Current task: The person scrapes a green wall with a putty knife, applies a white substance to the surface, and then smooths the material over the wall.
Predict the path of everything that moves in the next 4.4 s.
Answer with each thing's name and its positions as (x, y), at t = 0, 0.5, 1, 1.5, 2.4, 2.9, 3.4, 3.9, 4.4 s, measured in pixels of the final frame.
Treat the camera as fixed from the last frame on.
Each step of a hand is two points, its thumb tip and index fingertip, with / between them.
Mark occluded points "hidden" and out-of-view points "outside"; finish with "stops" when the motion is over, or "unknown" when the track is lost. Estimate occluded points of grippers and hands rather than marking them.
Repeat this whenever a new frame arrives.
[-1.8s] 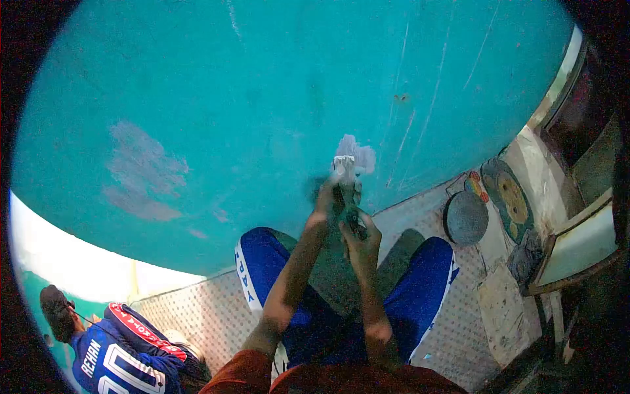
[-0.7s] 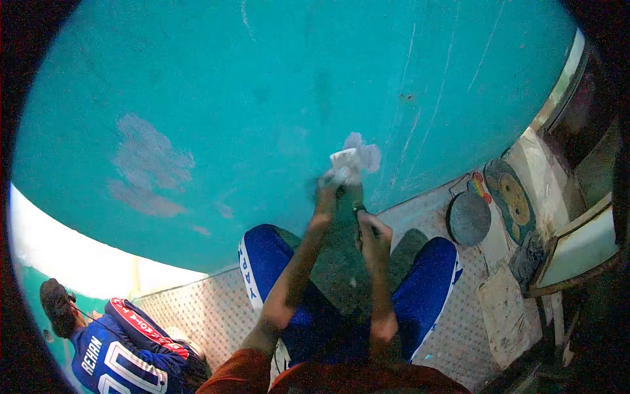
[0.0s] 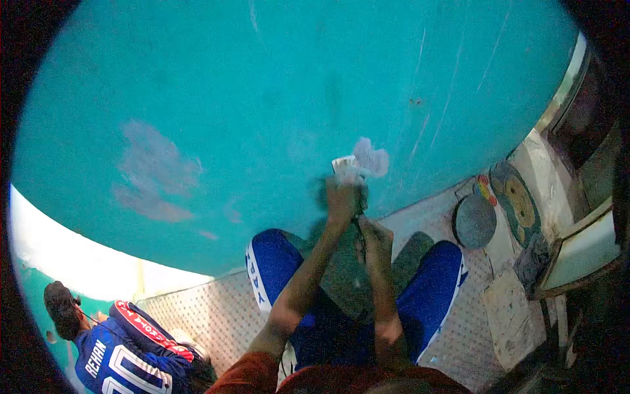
putty knife with black handle: (355, 204) (358, 206) (359, 197) (363, 192) (360, 197) (362, 200) (359, 198) (355, 223) (358, 238)
left hand: (356, 170)/(364, 179) (357, 165)/(364, 175) (356, 172)/(359, 171) (359, 169)/(355, 170) (361, 165)/(360, 160) (359, 174)/(361, 172) (355, 172)/(357, 169) (356, 194)/(359, 190) (363, 197)/(370, 197)
right hand: (365, 216)/(356, 224) (364, 218)/(358, 223) (367, 215)/(360, 224) (372, 210)/(364, 225) (367, 212)/(362, 223) (369, 214)/(362, 226) (365, 216)/(357, 224) (357, 241)/(354, 248) (353, 268)/(357, 262)

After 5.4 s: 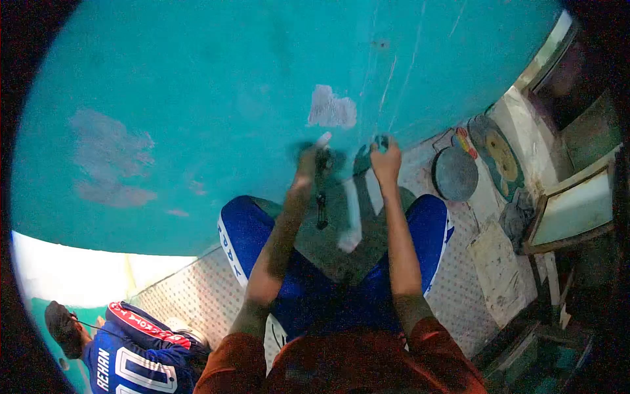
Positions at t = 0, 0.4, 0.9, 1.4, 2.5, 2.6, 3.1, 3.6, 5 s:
putty knife with black handle: (322, 187) (318, 185) (318, 189) (318, 188) (323, 189) (325, 190) (326, 187) (323, 173) (320, 157)
small dark piece of sandpaper: (382, 144) (380, 135) (374, 131) (380, 137) (399, 120) (403, 130) hidden hidden hidden
left hand: (323, 138)/(326, 154) (321, 141)/(325, 159) (326, 145)/(327, 161) (325, 143)/(327, 159) (331, 145)/(332, 159) (333, 144)/(335, 160) (327, 141)/(330, 157) (309, 134)/(323, 137) (319, 132)/(320, 130)
right hand: (372, 143)/(384, 136) (370, 132)/(379, 125) (366, 129)/(374, 126) (368, 134)/(375, 132) (399, 121)/(395, 126) (399, 126)/(400, 131) (338, 206)/(338, 196) (325, 197)/(332, 179) (317, 175)/(321, 166)

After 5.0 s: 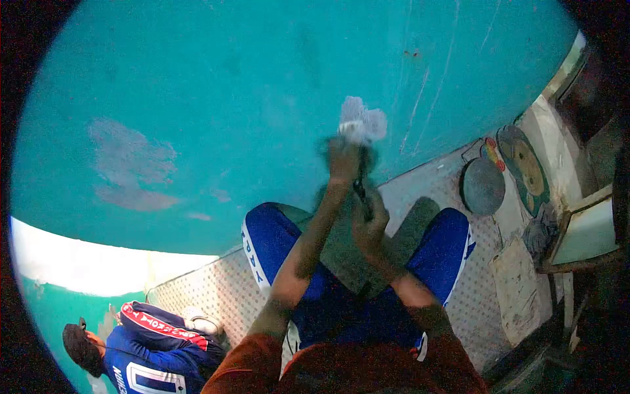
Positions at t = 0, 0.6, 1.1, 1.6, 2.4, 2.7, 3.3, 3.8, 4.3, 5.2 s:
putty knife with black handle: (358, 174) (453, 179) (457, 188) (439, 188) (469, 193) (550, 129) (524, 128) (532, 125) (543, 128) (451, 183)
small dark piece of sandpaper: hidden (387, 153) (403, 164) (396, 169) (402, 198) (379, 174) (371, 173) (375, 171) (377, 169) (389, 191)
left hand: (358, 144)/(359, 141) (385, 157)/(389, 146) (419, 165)/(416, 159) (409, 175)/(410, 168) (426, 203)/(424, 192) (394, 175)/(394, 169) (386, 171)/(385, 168) (391, 174)/(390, 167) (400, 178)/(399, 167) (402, 188)/(404, 184)
right hand: (356, 197)/(360, 186) (446, 194)/(436, 193) (454, 195)/(446, 199) (442, 198)/(430, 205) (533, 178)/(518, 184) (608, 158)/(582, 157) (593, 164)/(560, 152) (582, 155)/(559, 141) (595, 147)/(567, 142) (503, 177)/(495, 179)

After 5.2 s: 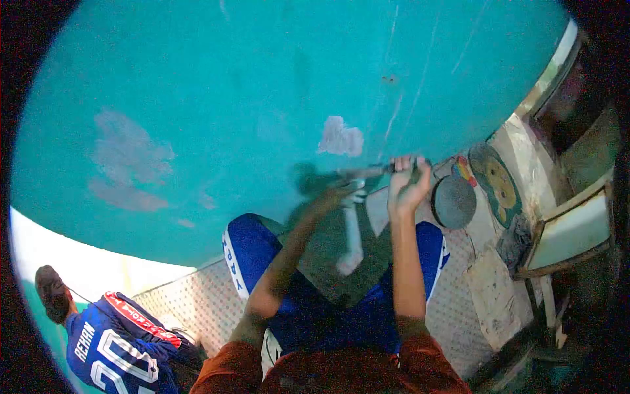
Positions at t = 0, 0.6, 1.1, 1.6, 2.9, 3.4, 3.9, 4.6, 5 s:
putty knife with black handle: (382, 169) (349, 189) (358, 176) (352, 181) (332, 193) (330, 192) (329, 192) (334, 186) (337, 175)
small dark piece of sandpaper: (340, 187) (317, 170) hidden hidden hidden hidden hidden hidden hidden
left hand: (349, 183)/(352, 182) (328, 167)/(335, 166) (351, 150)/(352, 142) (352, 150)/(351, 142) (331, 165)/(330, 166) (318, 162)/(321, 164) (327, 163)/(324, 153) (337, 168)/(329, 149) (330, 142)/(328, 129)
right hand: (425, 159)/(419, 162) (356, 213)/(359, 199) (356, 194)/(362, 180) (356, 197)/(359, 184) (338, 214)/(338, 207) (338, 212)/(337, 205) (335, 217)/(335, 211) (340, 209)/(341, 202) (343, 204)/(343, 195)

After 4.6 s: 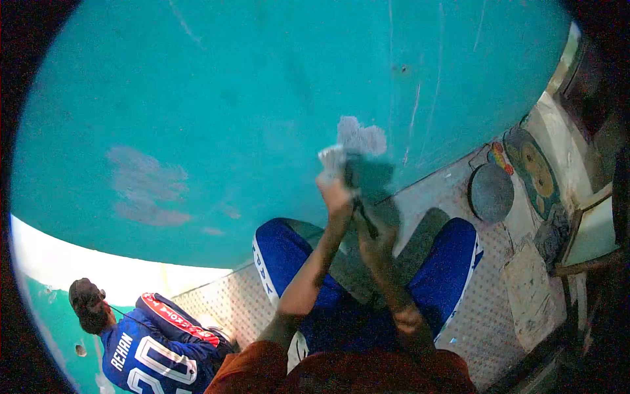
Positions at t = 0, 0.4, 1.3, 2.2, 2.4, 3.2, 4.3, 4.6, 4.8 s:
putty knife with black handle: (352, 193) (354, 182) (352, 193) (354, 184) (356, 179) (360, 180) (353, 223) stops
left hand: (355, 174)/(345, 155) (345, 148)/(342, 134) (343, 147)/(345, 149) (341, 139)/(349, 145) (341, 134)/(352, 138) (346, 140)/(351, 145) (352, 191)/(358, 191) (351, 194)/(353, 189) (356, 194)/(359, 189)
right hand: (359, 217)/(360, 209) (359, 213)/(361, 203) (359, 212)/(363, 199) (358, 210)/(362, 201) (361, 206)/(363, 196) (365, 203)/(366, 193) (357, 249)/(362, 239) (353, 251)/(357, 245) (352, 255)/(357, 249)

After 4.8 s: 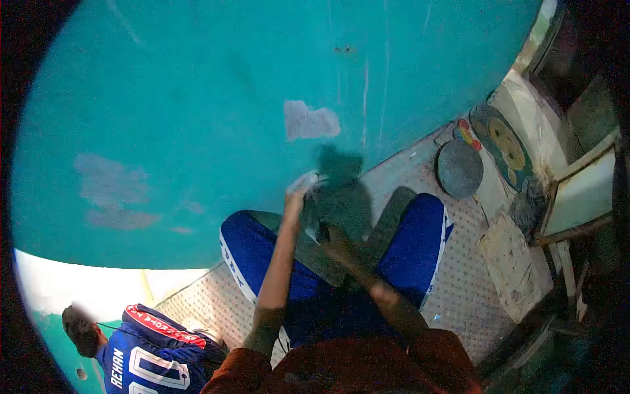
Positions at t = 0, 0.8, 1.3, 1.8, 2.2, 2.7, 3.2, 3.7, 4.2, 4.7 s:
putty knife with black handle: (317, 210) (303, 214) (304, 214) (302, 215) (302, 215) (303, 218) (306, 218) (308, 221) (321, 227) (322, 230)
small dark piece of sandpaper: hidden hidden (372, 141) (370, 141) (402, 151) (374, 141) (373, 139) (368, 192) hidden hidden
left hand: (314, 178)/(317, 173) (284, 170)/(299, 171) (284, 167)/(299, 172) (281, 168)/(298, 170) (281, 168)/(297, 168) (285, 169)/(303, 172) (287, 170)/(305, 172) (285, 173)/(310, 178) (309, 182)/(328, 186) (308, 181)/(326, 190)
right hand: (320, 240)/(325, 233) (343, 205)/(353, 193) (363, 144)/(372, 141) (361, 142)/(373, 132) (394, 147)/(400, 151) (362, 143)/(371, 139) (363, 140)/(371, 138) (363, 193)/(368, 194) (359, 195)/(363, 195) (362, 199)/(367, 198)

